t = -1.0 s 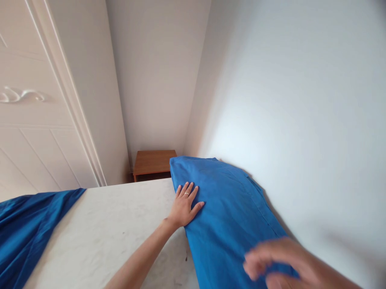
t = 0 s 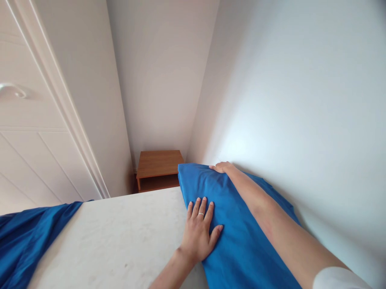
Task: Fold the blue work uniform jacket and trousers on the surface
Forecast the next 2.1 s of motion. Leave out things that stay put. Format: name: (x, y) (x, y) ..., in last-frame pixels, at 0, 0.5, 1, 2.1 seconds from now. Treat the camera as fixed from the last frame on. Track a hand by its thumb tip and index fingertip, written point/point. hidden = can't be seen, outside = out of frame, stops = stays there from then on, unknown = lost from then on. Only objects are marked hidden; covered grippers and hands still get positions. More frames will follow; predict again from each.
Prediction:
left hand: (219, 226)/(214, 201) (219, 223)/(214, 201) (222, 222)/(216, 203) outside/(222, 285)
right hand: (207, 167)/(213, 167) (219, 186)/(217, 179) (257, 204)/(247, 186) (248, 204)/(242, 190)

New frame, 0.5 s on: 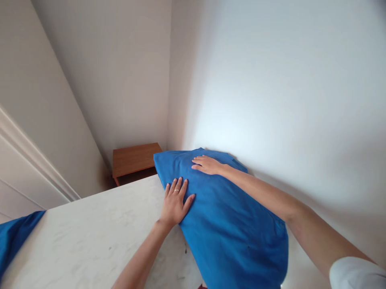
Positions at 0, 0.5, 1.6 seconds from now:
left hand: (193, 196)/(188, 181) (194, 194)/(189, 182) (221, 258)/(195, 238)
right hand: (192, 168)/(191, 163) (220, 175)/(215, 163) (215, 177)/(211, 168)

